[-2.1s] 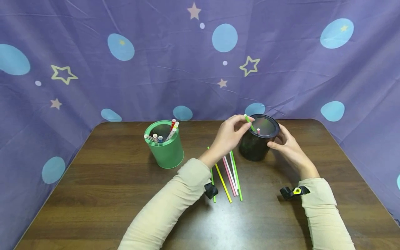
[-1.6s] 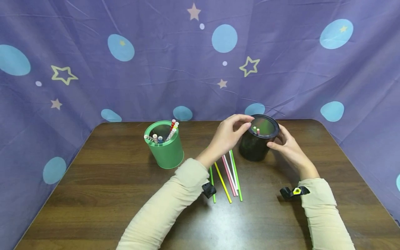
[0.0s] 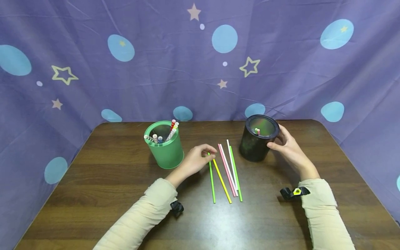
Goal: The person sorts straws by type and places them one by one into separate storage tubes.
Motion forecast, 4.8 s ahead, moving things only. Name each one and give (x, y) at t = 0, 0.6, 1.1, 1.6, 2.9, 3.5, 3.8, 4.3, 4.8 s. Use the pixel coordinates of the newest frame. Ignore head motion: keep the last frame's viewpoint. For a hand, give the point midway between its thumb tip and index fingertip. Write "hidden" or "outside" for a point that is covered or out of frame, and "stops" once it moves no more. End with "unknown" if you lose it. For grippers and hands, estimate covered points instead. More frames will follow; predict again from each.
green straw: (211, 176) (211, 176) (207, 173) (201, 172) (203, 164) (216, 146) (226, 130) (233, 116) (246, 122)
left hand: (211, 154) (205, 156) (204, 155) (203, 155) (205, 147) (216, 130) (219, 118) (219, 109) (237, 114)

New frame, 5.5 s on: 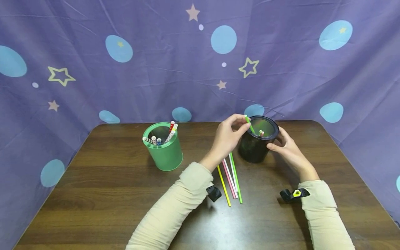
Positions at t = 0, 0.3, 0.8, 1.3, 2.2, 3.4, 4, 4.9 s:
yellow straw: (223, 181) (223, 181) (223, 181) (223, 181) (223, 181) (209, 177) (215, 159) (231, 127)
left hand: (245, 122) (245, 123) (236, 130) (223, 143) (212, 157) (210, 155) (215, 137) (221, 111)

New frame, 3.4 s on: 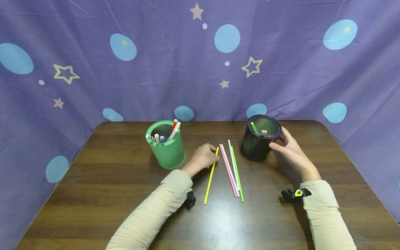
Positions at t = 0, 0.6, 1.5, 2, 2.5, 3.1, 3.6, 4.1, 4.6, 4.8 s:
yellow straw: (211, 176) (218, 158) (234, 125) (241, 116) (248, 123) (251, 129) (265, 131) stops
left hand: (212, 153) (217, 136) (224, 109) (227, 106) (237, 116) (243, 127) (239, 133) (229, 141) (220, 146) (218, 148)

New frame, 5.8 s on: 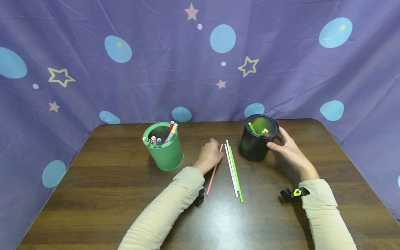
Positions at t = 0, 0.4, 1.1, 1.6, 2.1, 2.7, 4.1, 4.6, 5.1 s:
pink straw: (214, 170) (211, 175) (212, 170) (217, 159) (231, 139) (234, 116) (266, 133) stops
left hand: (215, 150) (215, 152) (217, 149) (223, 137) (225, 117) (219, 102) (237, 124) (231, 133) (227, 141)

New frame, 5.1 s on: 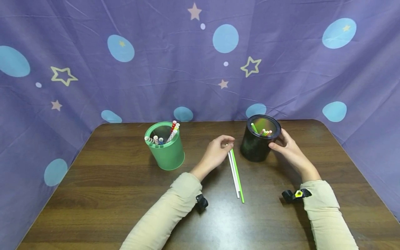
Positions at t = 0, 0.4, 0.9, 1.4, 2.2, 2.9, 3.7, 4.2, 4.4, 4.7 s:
white straw: (233, 172) (233, 172) (233, 172) (229, 171) (215, 169) (219, 160) (228, 138) (231, 121) (234, 119) (239, 119)
left hand: (229, 141) (226, 146) (224, 150) (222, 151) (217, 152) (219, 139) (224, 122) (218, 111) (218, 110) (226, 114)

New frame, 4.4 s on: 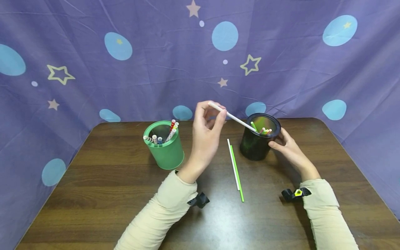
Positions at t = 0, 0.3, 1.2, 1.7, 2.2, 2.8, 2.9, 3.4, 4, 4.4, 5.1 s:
white straw: (234, 118) (239, 118) (252, 131) (259, 128) stops
white straw: (234, 165) (234, 165) (234, 165) (234, 165) (234, 165) (234, 165) (234, 165) (233, 165) (224, 162) (224, 163) (224, 151)
left hand: (218, 110) (226, 113) (244, 131) (243, 134) (236, 145) (226, 153) (226, 153) (226, 153) (223, 153) (222, 155) (220, 140)

